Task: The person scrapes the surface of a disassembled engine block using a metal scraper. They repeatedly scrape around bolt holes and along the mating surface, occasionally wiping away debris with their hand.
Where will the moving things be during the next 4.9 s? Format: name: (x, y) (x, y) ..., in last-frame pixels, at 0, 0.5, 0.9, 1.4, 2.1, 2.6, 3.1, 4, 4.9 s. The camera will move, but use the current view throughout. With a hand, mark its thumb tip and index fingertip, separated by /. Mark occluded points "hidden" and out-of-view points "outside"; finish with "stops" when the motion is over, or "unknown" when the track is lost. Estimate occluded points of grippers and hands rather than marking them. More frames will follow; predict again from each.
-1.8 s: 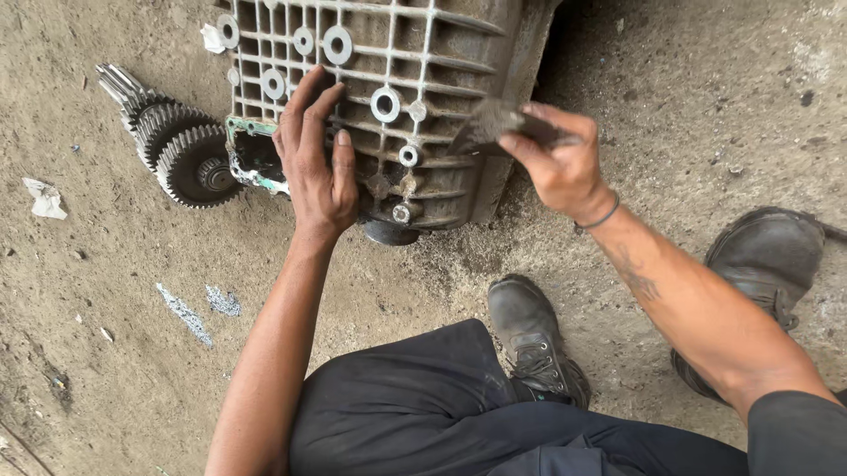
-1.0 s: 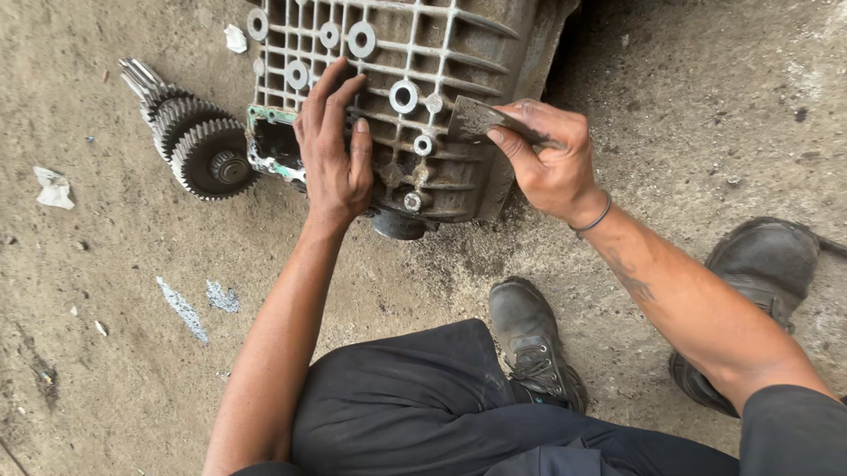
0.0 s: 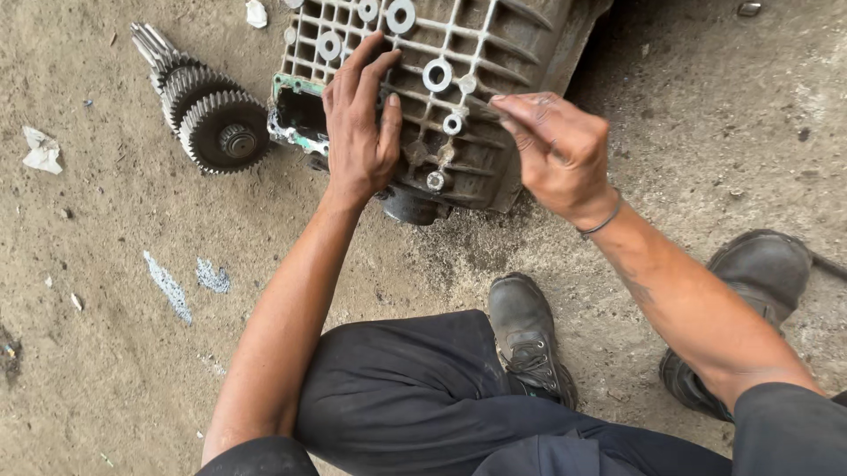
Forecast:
flat metal scraper: (498, 114) (489, 104) (478, 101) (488, 101) (492, 110) (490, 117) (486, 116) (499, 126) (451, 157)
left hand: (392, 102)/(390, 58) (390, 98)/(391, 53) (392, 98)/(389, 54) (391, 99)/(391, 54) (390, 99)/(391, 55) (391, 99)/(392, 54) (390, 95)/(392, 52) (392, 98)/(392, 54) (381, 88)/(374, 50)
right hand: (504, 120)/(495, 110) (500, 106)/(490, 98) (492, 107)/(480, 95) (498, 105)/(489, 94) (498, 118)/(490, 104) (497, 122)/(493, 105) (495, 127)/(489, 110) (499, 134)/(490, 118) (465, 142)/(451, 126)

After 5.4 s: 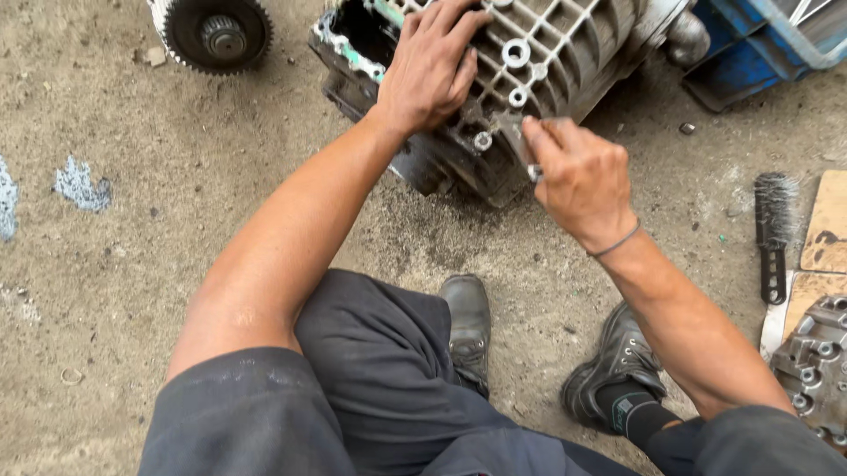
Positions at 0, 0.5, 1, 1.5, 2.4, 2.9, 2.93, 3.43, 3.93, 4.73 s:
flat metal scraper: (516, 141) (586, 114) (566, 123) (619, 67) (577, 111) (556, 116) (554, 117) (535, 107) (538, 101) (495, 98)
left hand: (474, 55)/(485, 14) (472, 44)/(481, 6) (482, 33)/outside (478, 24)/(485, 1) (488, 26)/outside (483, 31)/(485, 2) (482, 31)/(484, 3) (475, 31)/(479, 6) (474, 31)/(478, 3) unknown
right hand: (535, 143)/(531, 122) (569, 125)/(565, 100) (567, 107)/(565, 84) (612, 77)/(616, 59) (577, 116)/(577, 94) (559, 121)/(564, 103) (556, 120)/(561, 101) (541, 111)/(527, 92) (534, 109)/(520, 88) (531, 119)/(517, 106)

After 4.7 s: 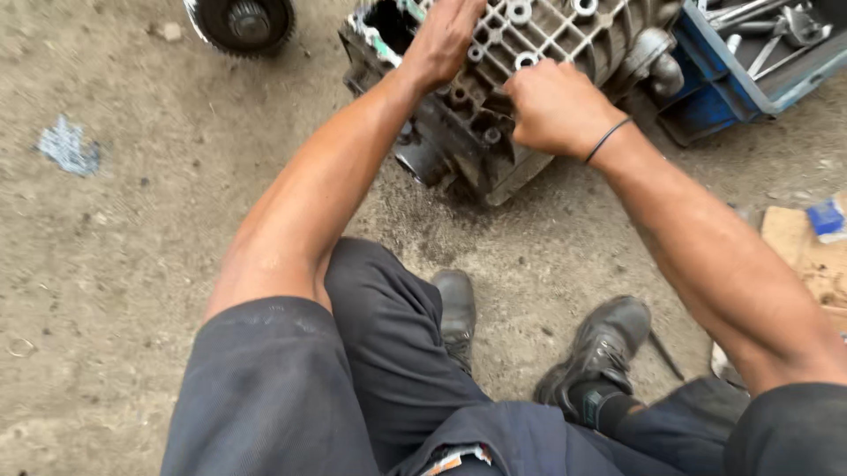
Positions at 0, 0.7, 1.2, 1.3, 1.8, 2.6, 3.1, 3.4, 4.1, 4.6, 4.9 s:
flat metal scraper: (502, 98) (498, 82) (499, 88) (483, 90) (500, 87) (503, 104) (510, 104) (514, 106) (504, 126) (509, 126) (652, 95)
right hand: (529, 119)/(518, 108) (516, 105)/(522, 94) (513, 111)/(504, 108) (514, 113)/(517, 108) (524, 113)/(523, 109) (529, 118)/(539, 120) (545, 127)/(540, 124) (544, 127)/(544, 127) (541, 140)/(548, 132) (539, 141)/(546, 138) (665, 121)/(673, 113)

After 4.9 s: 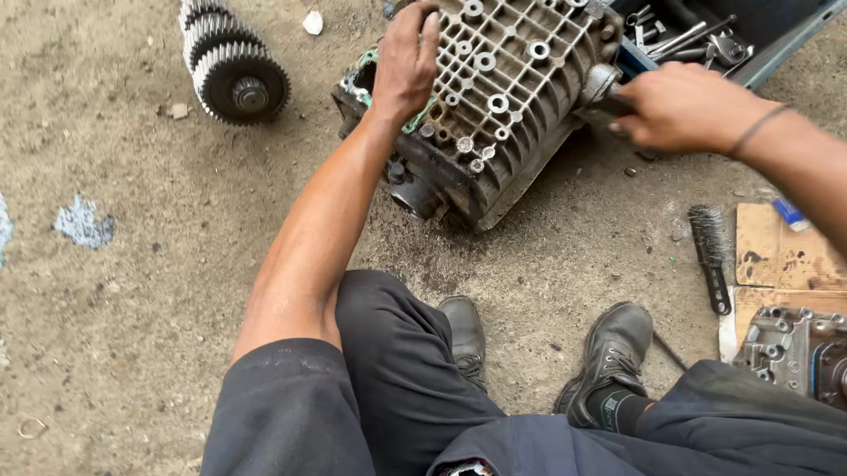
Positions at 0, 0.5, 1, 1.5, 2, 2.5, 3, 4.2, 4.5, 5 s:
flat metal scraper: (606, 108) (608, 185) (604, 125) (602, 95) (548, 116) (524, 106) (542, 98) (539, 126) (533, 120) (520, 120)
left hand: (428, 19)/(431, 12) (475, 39)/(468, 32) (491, 39)/(481, 21) (469, 102)/(454, 74) (455, 152)/(437, 114) (472, 90)/(449, 59) (468, 95)/(455, 68) stops
right hand: (621, 128)/(626, 122) (626, 196)/(620, 182) (601, 135)/(610, 110) (611, 108)/(632, 102) (553, 119)/(548, 106) (533, 115)/(528, 108) (546, 105)/(544, 99) (532, 136)/(529, 137) (527, 133)/(529, 126) (521, 133)/(527, 107)

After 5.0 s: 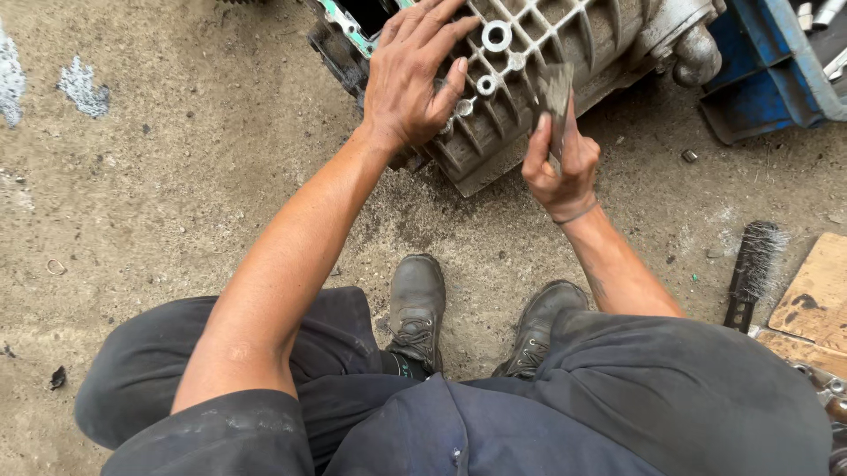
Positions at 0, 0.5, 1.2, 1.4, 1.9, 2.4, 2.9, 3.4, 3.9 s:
flat metal scraper: (553, 106) (551, 106) (553, 106) (540, 103) (573, 96) (570, 68) (559, 69) (557, 54) (571, 79)
left hand: (462, 65)/(473, 20) (464, 66)/(471, 23) (453, 75)/(458, 27) (451, 76)/(458, 29) (455, 76)/(464, 30) (455, 78)/(468, 26) (454, 72)/(466, 26) (454, 79)/(466, 25) (453, 80)/(466, 31)
right hand: (551, 125)/(566, 91) (546, 123)/(569, 87) (545, 122)/(568, 99) (544, 113)/(553, 73) (562, 102)/(561, 121) (570, 86)/(552, 45) (566, 89)/(556, 47) (573, 63)/(561, 32) (567, 85)/(561, 56)

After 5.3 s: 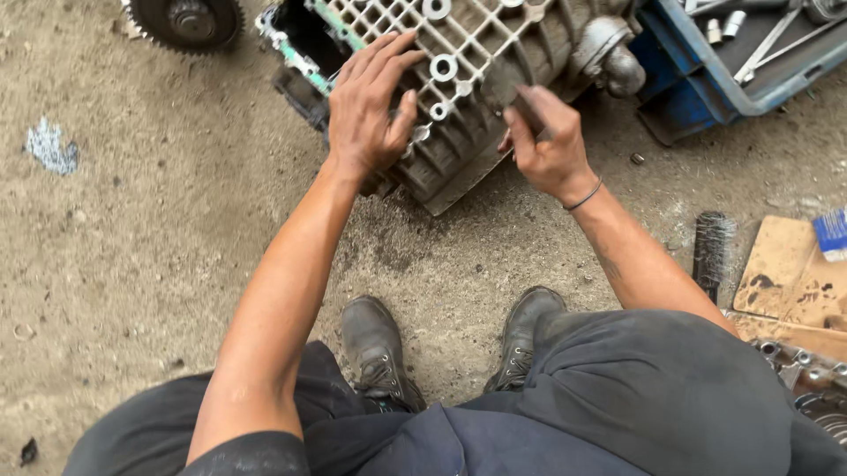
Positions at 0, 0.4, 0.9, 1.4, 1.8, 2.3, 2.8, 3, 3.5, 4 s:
flat metal scraper: (513, 97) (522, 123) (516, 133) (514, 150) (521, 148) (510, 124) (498, 137) (505, 96) (500, 107) (500, 100)
left hand: (409, 95)/(416, 56) (411, 89)/(416, 57) (416, 88)/(421, 53) (421, 93)/(426, 60) (422, 91)/(426, 57) (419, 92)/(426, 55) (418, 92)/(426, 50) stops
right hand: (505, 116)/(502, 100) (517, 134)/(507, 110) (511, 142)/(508, 120) (513, 147)/(512, 125) (517, 148)/(512, 124) (511, 124)/(505, 113) (504, 127)/(502, 103) (502, 112)/(499, 100) (503, 112)/(502, 96) (500, 111)/(498, 105)

